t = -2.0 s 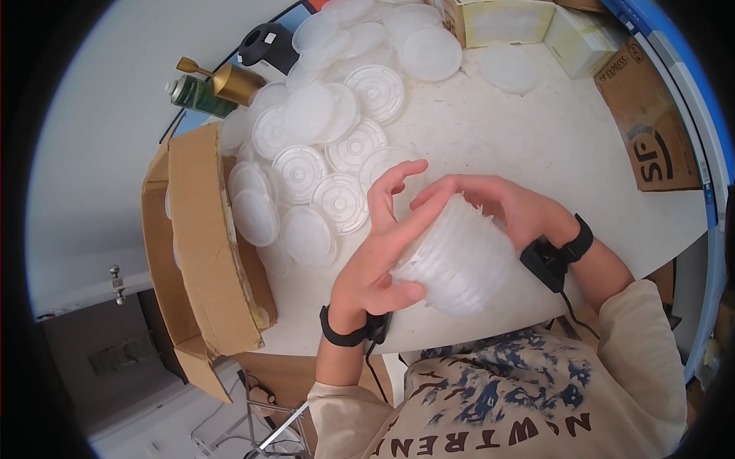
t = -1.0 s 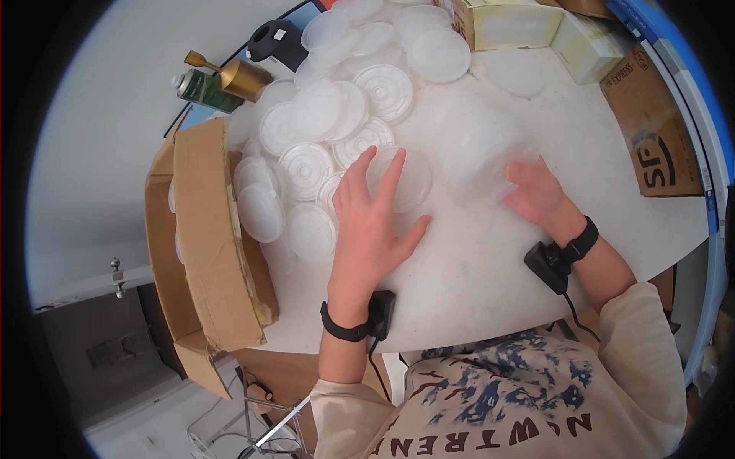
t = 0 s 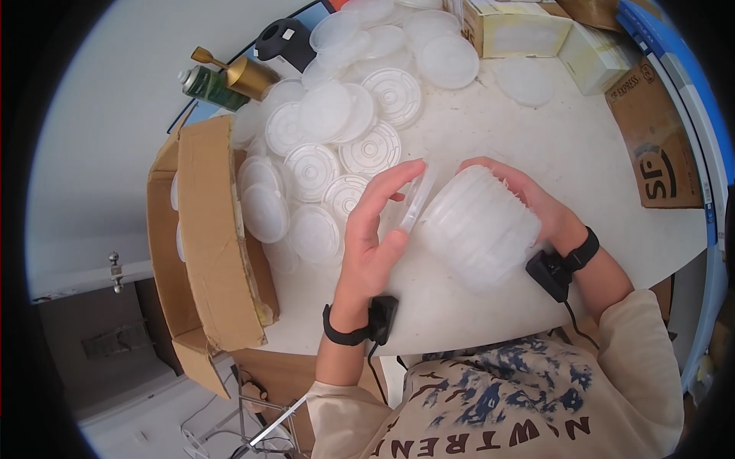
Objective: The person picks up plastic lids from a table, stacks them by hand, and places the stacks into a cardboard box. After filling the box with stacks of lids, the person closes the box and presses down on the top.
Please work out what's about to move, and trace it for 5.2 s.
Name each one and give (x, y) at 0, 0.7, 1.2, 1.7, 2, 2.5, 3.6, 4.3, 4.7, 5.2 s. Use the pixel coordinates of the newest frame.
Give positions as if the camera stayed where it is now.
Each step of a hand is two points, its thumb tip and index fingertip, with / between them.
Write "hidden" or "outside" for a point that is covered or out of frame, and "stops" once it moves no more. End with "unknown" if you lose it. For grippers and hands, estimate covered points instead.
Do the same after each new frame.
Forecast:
stack of translucent plastic lids: (479, 227) (482, 236) (481, 229) (480, 222) (479, 216) (467, 196) (462, 236) (462, 236) (459, 223) (464, 209)
round translucent plastic lid: (416, 197) (450, 196) (449, 192) (445, 193) hidden hidden hidden hidden hidden hidden
round translucent plastic lid: (348, 201) (348, 201) (348, 201) (348, 201) (348, 201) (352, 205) (402, 199) (425, 211) hidden hidden
left hand: (403, 229)/(410, 166) (417, 228)/(445, 191) (417, 229)/(438, 188) (426, 233)/(441, 194) (418, 230)/(431, 187) (375, 208)/(340, 157) (404, 239)/(384, 161) (430, 242)/(439, 189) (453, 283)/(442, 179) (456, 270)/(427, 165)
right hand: (504, 263)/(451, 171) (500, 266)/(452, 168) (498, 260)/(451, 165) (499, 248)/(455, 162) (499, 248)/(461, 160) (487, 235)/(461, 146) (482, 266)/(441, 187) (487, 263)/(443, 162) (486, 258)/(450, 163) (484, 249)/(455, 146)

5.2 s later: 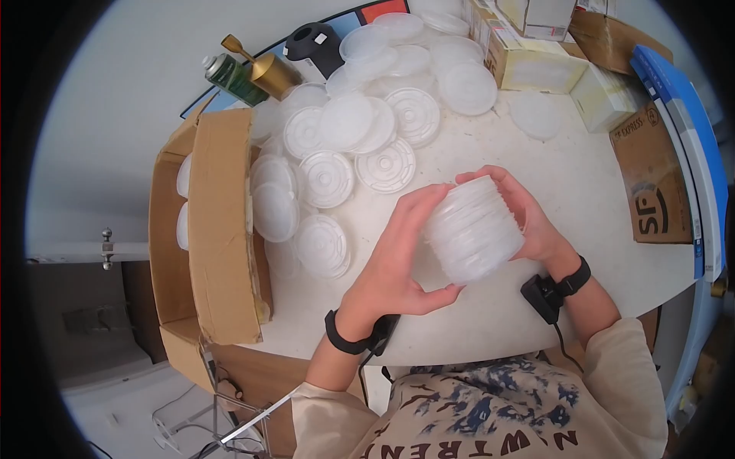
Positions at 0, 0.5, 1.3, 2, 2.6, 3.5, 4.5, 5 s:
stack of translucent plastic lids: (473, 229) (469, 235) (471, 242) (477, 222) (475, 223) hidden (467, 252) (458, 249)
round translucent plastic lid: (323, 246) (323, 246) (323, 246) (323, 246) (316, 245) (345, 251) (420, 221) (422, 215)
left hand: (460, 286)/(447, 185) (448, 278)/(453, 196) (441, 281)/(458, 212) (425, 252)/(391, 176) (320, 280)/(345, 217) (344, 281)/(362, 217) (418, 259)/(447, 190) (422, 238)/(447, 192)
right hand: (488, 268)/(470, 171) (481, 273)/(463, 178) (477, 281)/(457, 192) (482, 263)/(472, 177) (484, 265)/(470, 176) unknown

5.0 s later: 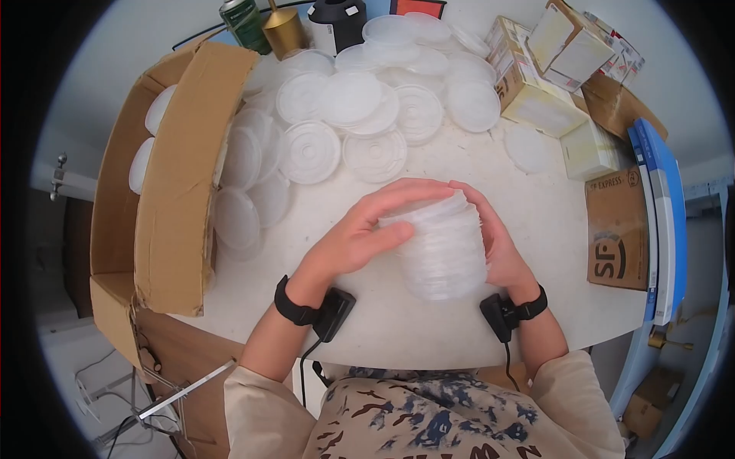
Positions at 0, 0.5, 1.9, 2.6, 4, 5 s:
stack of translucent plastic lids: (442, 252) (441, 254) (448, 230) (450, 231) (450, 235) (444, 230)
left hand: (417, 232)/(448, 193) (417, 233)/(451, 202) (430, 271)/(438, 176) (426, 265)/(442, 189) (429, 266)/(451, 208) (403, 196)/(420, 166)
right hand: (446, 278)/(451, 181) (447, 284)/(447, 183) (446, 265)/(467, 172) (448, 265)/(467, 171) (447, 267)/(465, 180) (444, 259)/(473, 182)

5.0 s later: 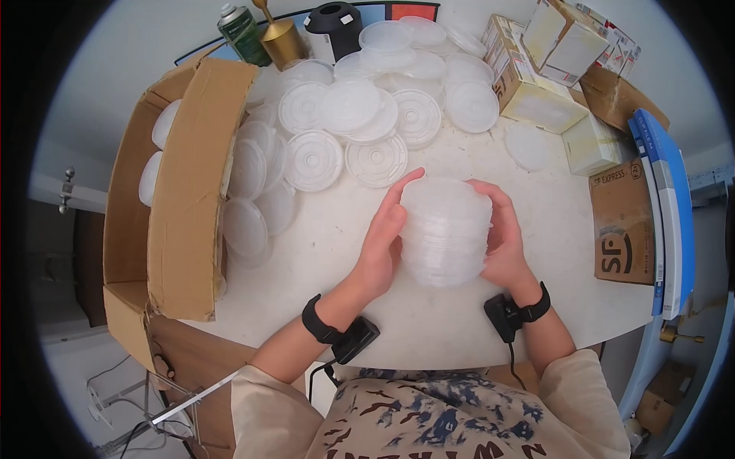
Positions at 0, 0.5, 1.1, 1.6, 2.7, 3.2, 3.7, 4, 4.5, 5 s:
stack of translucent plastic lids: (444, 232) (454, 229) (449, 221) (432, 215) (442, 219) (443, 220) (445, 223) (443, 223) (444, 223) (418, 203)
left hand: (400, 200)/(419, 170) (380, 183)/(427, 184) (392, 194)/(458, 204) (374, 183)/(440, 183) (422, 212)/(416, 169) (427, 220)/(420, 170) (432, 221)/(426, 174) (430, 220)/(426, 175) (428, 218)/(426, 175) (364, 182)/(419, 173)
right hand: (446, 261)/(472, 184) (446, 262)/(484, 186) (447, 252)/(488, 187) (446, 278)/(476, 182) (471, 259)/(470, 198) (465, 263)/(471, 201) (467, 263)/(469, 204) (465, 263)/(466, 204) (465, 263)/(465, 202) (501, 230)/(487, 171)

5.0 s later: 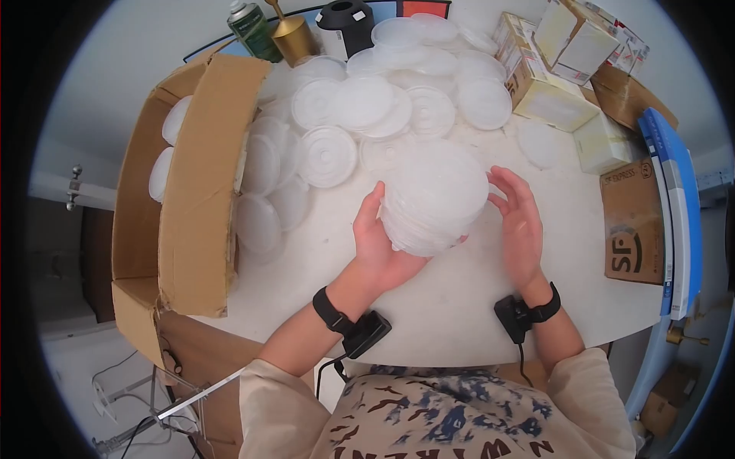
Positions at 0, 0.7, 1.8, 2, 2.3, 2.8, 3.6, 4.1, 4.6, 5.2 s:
stack of translucent plastic lids: (433, 200) (349, 156) (366, 152) (362, 147) (346, 150) (331, 157) (361, 155) (386, 156) (395, 151) (393, 155)
round translucent plastic lid: (382, 155) (382, 155) (382, 155) (382, 155) (382, 155) (406, 145) (445, 104) (449, 100) (455, 83) (368, 106)
left hand: (379, 177)/(433, 169) (304, 152)/(371, 124) (320, 154)/(376, 127) (314, 152)/(372, 123) (303, 146)/(363, 121) (297, 147)/(349, 120) (309, 151)/(363, 131) (322, 158)/(368, 140) (390, 177)/(352, 126) (402, 191)/(363, 127)
right hand: (516, 227)/(501, 168) (484, 208)/(482, 184) (422, 176)/(409, 141) (421, 174)/(409, 142) (411, 171)/(409, 139) (406, 169)/(401, 131) (467, 129)/(482, 106) (480, 123)/(478, 104) (490, 111)/(490, 82) (422, 176)/(421, 99)

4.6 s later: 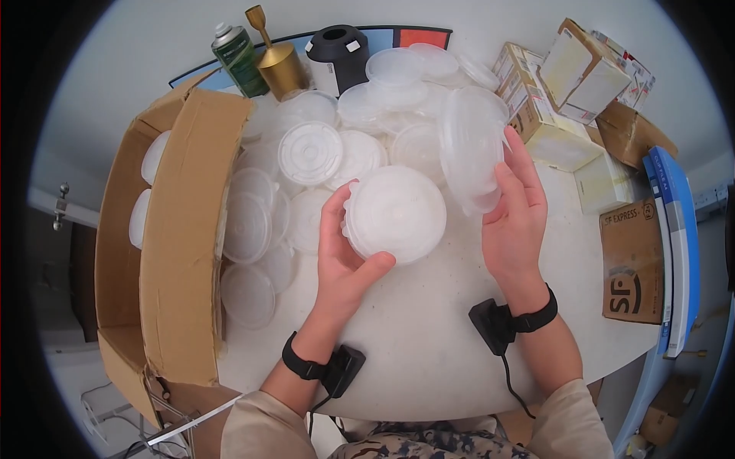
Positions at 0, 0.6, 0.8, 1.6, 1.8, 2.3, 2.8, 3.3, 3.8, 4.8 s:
stack of translucent plastic lids: (395, 216) (394, 224) (399, 228) (422, 246) (410, 243) (414, 244) (418, 245) (412, 243) (415, 243) (418, 241)
round translucent plastic lid: (472, 149) (395, 209) (399, 217) (435, 212) (446, 222) (430, 236) (430, 239) (434, 231) (423, 236) (420, 240)
left hand: (392, 250)/(347, 181) (405, 269)/(359, 185) (406, 273)/(367, 190) (405, 281)/(389, 196) (390, 268)/(381, 190) unknown
right hand: (501, 169)/(500, 132) (429, 258)/(434, 173) (430, 277)/(425, 182) (434, 278)/(445, 163) (449, 287)/(448, 169) (445, 305)/(422, 205) (443, 302)/(414, 218) (445, 295)/(424, 209) (437, 297)/(414, 210) unknown

